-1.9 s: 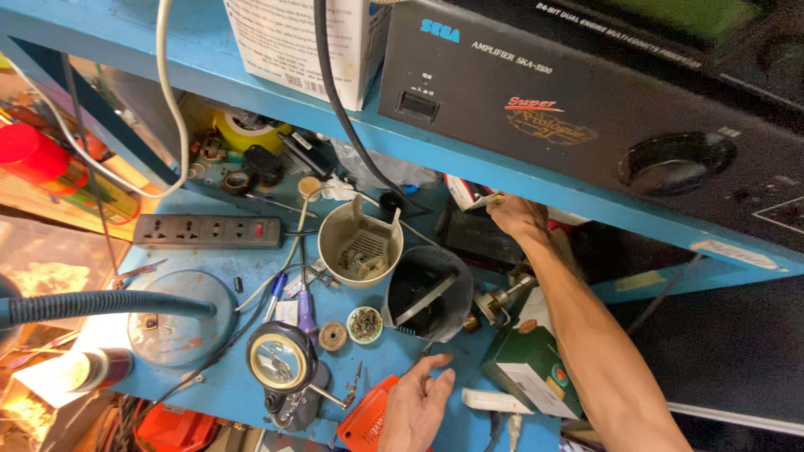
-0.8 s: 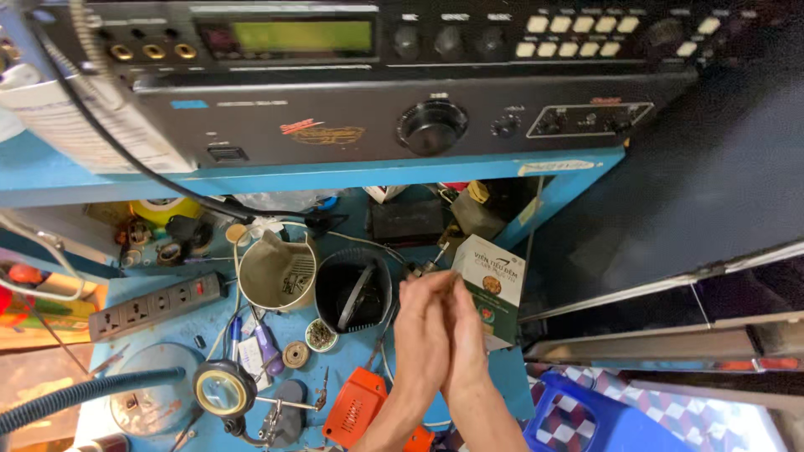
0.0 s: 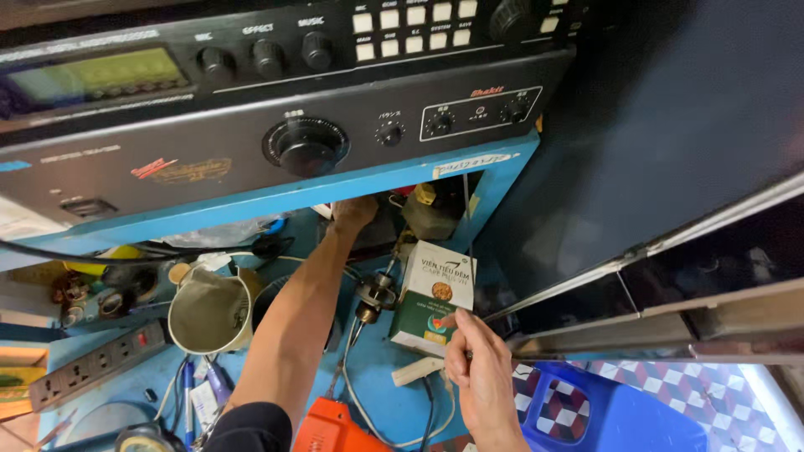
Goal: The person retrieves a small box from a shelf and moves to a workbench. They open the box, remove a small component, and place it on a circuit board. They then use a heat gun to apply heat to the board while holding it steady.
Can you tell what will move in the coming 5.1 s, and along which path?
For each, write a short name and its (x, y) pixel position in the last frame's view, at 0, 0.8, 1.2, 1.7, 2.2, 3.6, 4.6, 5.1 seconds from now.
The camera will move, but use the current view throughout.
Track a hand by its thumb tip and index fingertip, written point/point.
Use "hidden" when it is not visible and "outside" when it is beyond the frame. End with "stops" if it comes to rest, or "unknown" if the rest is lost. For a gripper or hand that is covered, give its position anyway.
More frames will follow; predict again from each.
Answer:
white and green cardboard box lid: (435, 299) (435, 299) (435, 299) (435, 299) (435, 299) (447, 347) (438, 413) outside
left hand: (370, 190)/(369, 185) (435, 200)/(428, 185) (320, 187)/(307, 181) (342, 191)/(331, 182) (396, 266)/(389, 240) (413, 393)/(423, 384) outside outside
right hand: (464, 316)/(442, 324) (465, 322)/(447, 332) (474, 317)/(456, 327) (468, 314)/(450, 326) (500, 336)/(482, 341) (474, 401)/(481, 432) outside outside

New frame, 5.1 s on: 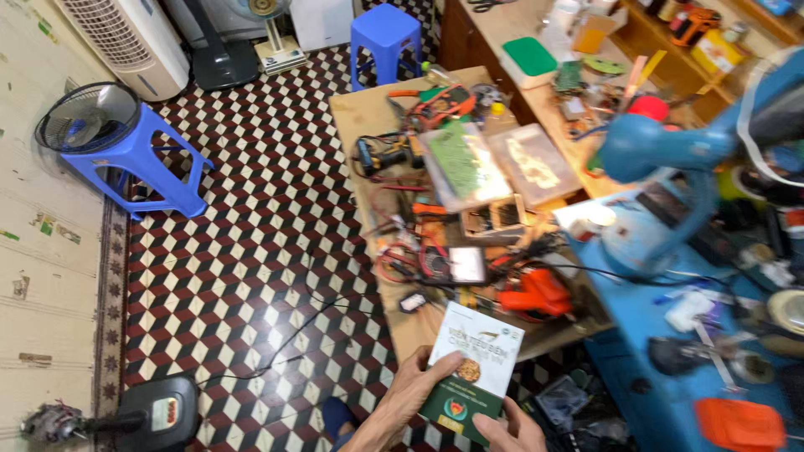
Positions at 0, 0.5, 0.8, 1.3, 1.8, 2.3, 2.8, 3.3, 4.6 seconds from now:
white and green cardboard box lid: (469, 370) (306, 270) (291, 211) (320, 105) (345, 68) (366, 82) (370, 83) (396, 35) (438, 65)
left hand: (457, 354)/(448, 356) (269, 250)/(282, 252) (279, 195)/(244, 175) (311, 91)/(291, 57) (336, 58)/(341, 42) (349, 68)/(368, 38) (353, 67)/(372, 35) outside/(399, 11) (426, 37)/(434, 36)
right hand: (483, 404)/(484, 392) (294, 288)/(303, 289) (280, 227)/(293, 231) (299, 110)/(310, 125) (348, 100)/(359, 115) (341, 75)/(342, 88) (336, 70)/(337, 83) (342, 88)/(340, 92) (371, 99)/(372, 102)

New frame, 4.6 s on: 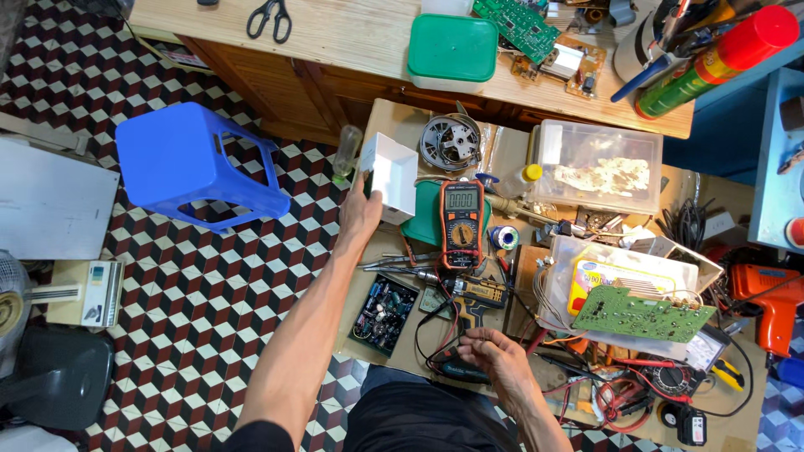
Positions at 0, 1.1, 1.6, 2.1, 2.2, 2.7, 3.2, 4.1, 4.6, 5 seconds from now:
white and green cardboard box lid: (389, 178) (403, 200) (428, 211) stops
small clear bottle with green cap: (345, 153) (345, 153) (345, 153) (345, 153) (345, 153) (335, 179) (376, 133) (400, 154) stops
left hand: (380, 190)/(361, 167) (311, 268)/(301, 263) (299, 256)/(298, 245) (309, 224)/(309, 219) (323, 215)/(321, 205) (343, 209)/(335, 202) (387, 161)/(392, 125) (329, 325)/(338, 322) (353, 348)/(364, 323) (369, 331)/(376, 321)
right hand: (477, 340)/(467, 333) (386, 202)/(390, 184) (303, 247)/(329, 231) (292, 227)/(320, 231) (301, 228)/(327, 233) (323, 247)/(338, 247) (305, 235)/(323, 231) (351, 381)/(363, 373) (366, 387)/(370, 379) (371, 391)/(374, 381)

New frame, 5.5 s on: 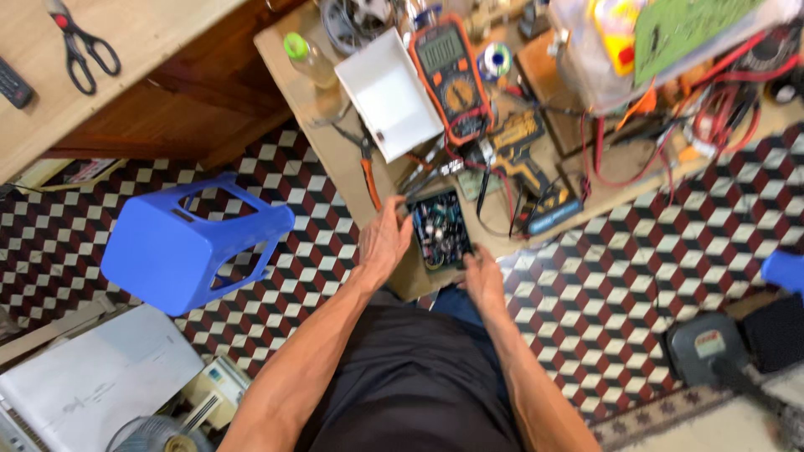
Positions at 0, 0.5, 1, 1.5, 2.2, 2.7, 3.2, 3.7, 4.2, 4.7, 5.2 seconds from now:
dark green box tray of electronic parts: (440, 230) (452, 208) (387, 92) (415, 70) (411, 78) (403, 71) (402, 75) (408, 71) (416, 77) stops
small electronic component: hidden hidden hidden hidden hidden hidden hidden hidden (401, 93) (446, 126) (519, 186)
left hand: (409, 220)/(400, 200) (415, 195)/(397, 174) (378, 114)/(361, 91) (368, 86)/(364, 80) (422, 92)/(416, 65) (412, 89)/(400, 57) (404, 83)/(402, 67) (412, 84)/(410, 68) (419, 93)/(408, 74) (445, 145)/(437, 119) (502, 190)/(513, 181)
right hand: (467, 255)/(474, 242) (501, 230)/(493, 211) (451, 95)/(443, 90) (464, 27)/outside (461, 116)/(471, 88) (463, 112)/(475, 91) (458, 79)/(466, 73) (461, 82)/(458, 85) (481, 91)/(472, 88) (462, 134)/(453, 124) (539, 187)/(525, 182)

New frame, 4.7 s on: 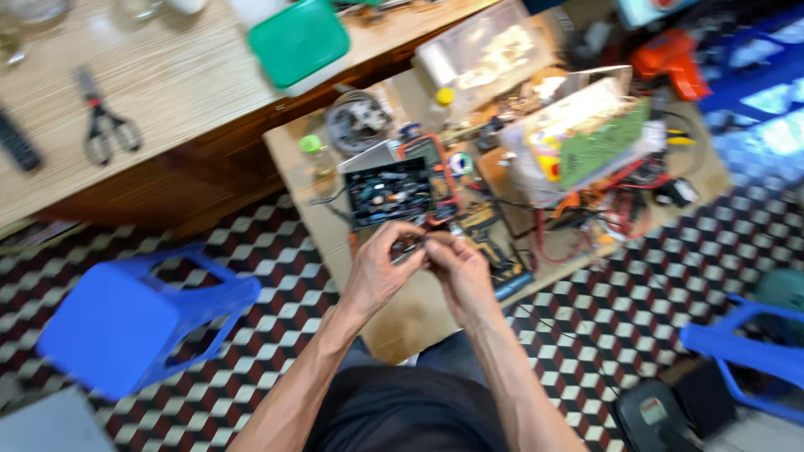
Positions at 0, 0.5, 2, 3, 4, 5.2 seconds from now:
small electronic component: (423, 239) (476, 287) (692, 176) (658, 10) stops
left hand: (423, 253)/(418, 234) (463, 289)/(472, 282) (695, 171)/(677, 173) (650, 12)/(650, 18) (654, 3)/(656, 9) (653, 5)/(655, 9)
right hand: (434, 245)/(428, 237) (490, 288)/(480, 284) (703, 178)/(685, 179) (675, 6)/(667, 5) (672, 8)/(665, 1) (666, 17)/(662, 7)

